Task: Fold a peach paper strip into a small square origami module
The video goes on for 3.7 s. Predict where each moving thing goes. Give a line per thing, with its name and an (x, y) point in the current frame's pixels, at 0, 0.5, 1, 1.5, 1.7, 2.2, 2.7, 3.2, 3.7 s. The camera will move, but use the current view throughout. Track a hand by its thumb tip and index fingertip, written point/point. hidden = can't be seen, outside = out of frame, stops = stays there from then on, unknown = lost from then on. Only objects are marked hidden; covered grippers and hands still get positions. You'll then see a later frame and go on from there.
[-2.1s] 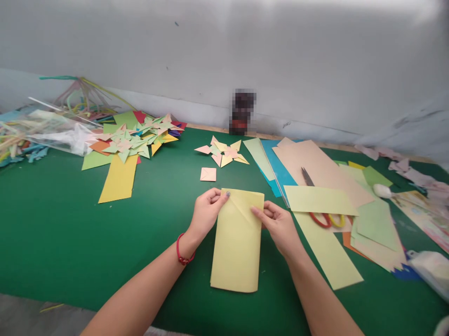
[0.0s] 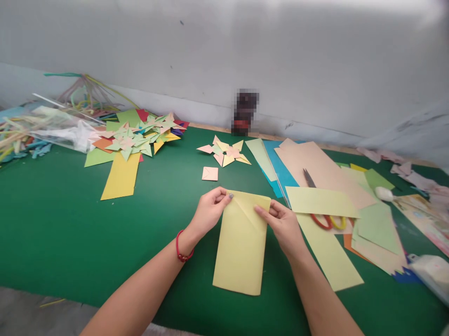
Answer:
folded pale yellow paper sheet: (242, 243) (241, 243) (239, 255) (236, 256) (238, 259) (237, 247) (236, 240) (234, 231) (231, 218)
left hand: (233, 196)/(232, 201) (233, 196)/(232, 201) (239, 202)/(236, 210) (237, 202)/(234, 209) (237, 201)/(234, 208) (231, 196)/(228, 202) (228, 193)/(227, 198) (222, 189)/(222, 195) (212, 181)/(213, 186)
right hand: (259, 208)/(254, 201) (258, 209)/(254, 202) (257, 209)/(257, 209) (265, 210)/(257, 207) (264, 209)/(260, 208) (262, 207)/(259, 216) (256, 210)/(255, 222) (249, 214)/(248, 226) (247, 219)/(246, 224)

